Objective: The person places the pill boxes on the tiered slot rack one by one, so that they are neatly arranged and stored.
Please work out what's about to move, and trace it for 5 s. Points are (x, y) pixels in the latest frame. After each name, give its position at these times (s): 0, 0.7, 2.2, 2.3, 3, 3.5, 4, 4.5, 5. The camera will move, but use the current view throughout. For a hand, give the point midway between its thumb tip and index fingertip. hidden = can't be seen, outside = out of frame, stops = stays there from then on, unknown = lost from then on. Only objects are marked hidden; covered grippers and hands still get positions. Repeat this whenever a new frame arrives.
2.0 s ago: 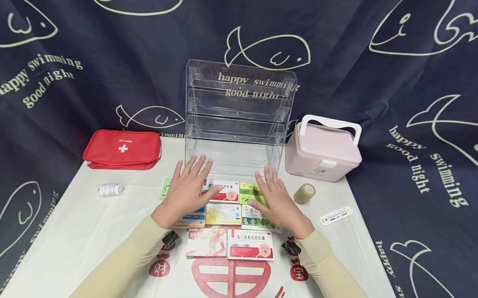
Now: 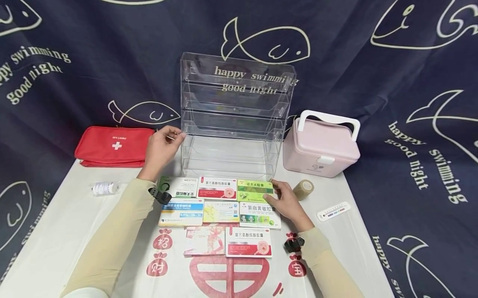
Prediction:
lime green pill box: (255, 191) (258, 193) (258, 186) (258, 183) (231, 104) (218, 47) (217, 45) (207, 59) (207, 64)
right hand: (273, 188) (277, 190) (277, 186) (277, 184) (256, 98) (242, 39) (239, 35) (226, 47) (226, 55)

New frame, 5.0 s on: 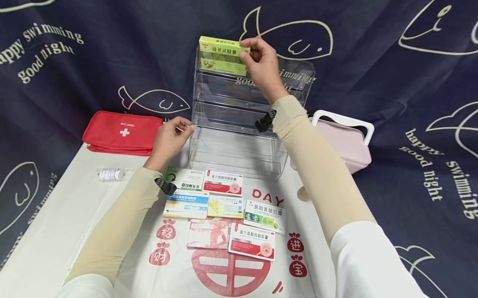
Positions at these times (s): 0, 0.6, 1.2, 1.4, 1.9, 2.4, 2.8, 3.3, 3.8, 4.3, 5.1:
right hand: (245, 47) (245, 49) (246, 50) (250, 52) (285, 140) (275, 200) (275, 203) (272, 209) (272, 211) (276, 211) (277, 206)

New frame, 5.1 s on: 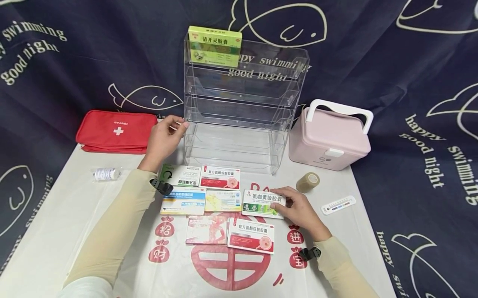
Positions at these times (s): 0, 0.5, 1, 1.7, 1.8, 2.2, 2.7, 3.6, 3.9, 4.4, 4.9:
white pill box with green band: (264, 204) (265, 200) (265, 200) (265, 197) (265, 198) (265, 193) (266, 191) (256, 156) (258, 117) (273, 50) (277, 36)
right hand: (276, 200) (279, 196) (282, 196) (283, 198) (283, 199) (283, 196) (285, 197) (279, 157) (282, 114) (301, 44) (304, 27)

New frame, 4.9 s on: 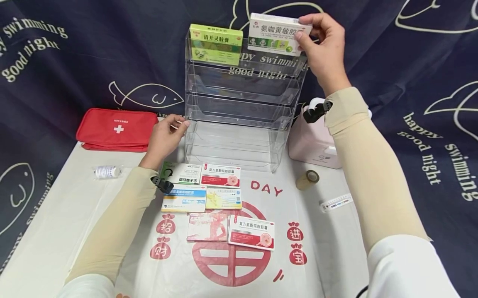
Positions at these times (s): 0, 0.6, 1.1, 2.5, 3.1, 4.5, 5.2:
white pill box with green band: (279, 35) (279, 51) (279, 53) stops
right hand: (305, 26) (300, 38) (301, 42) (304, 46) (300, 86) (267, 229) (270, 227)

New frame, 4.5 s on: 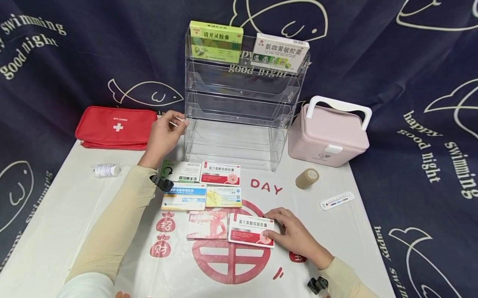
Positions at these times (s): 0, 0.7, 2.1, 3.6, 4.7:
red and white pill box: (251, 230) (253, 232) (256, 218) (257, 205) (228, 63)
right hand: (267, 227) (271, 226) (275, 222) (279, 205) (252, 54)

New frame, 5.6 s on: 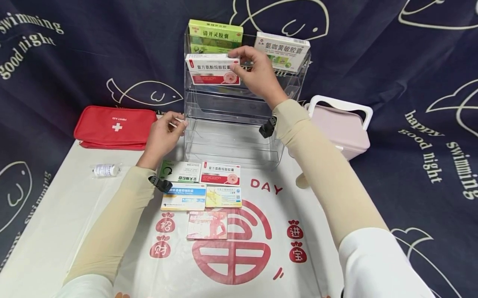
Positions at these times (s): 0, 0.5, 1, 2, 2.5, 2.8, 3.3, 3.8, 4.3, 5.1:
right hand: (234, 60) (233, 66) (234, 69) (247, 90) (248, 176) (246, 195) stops

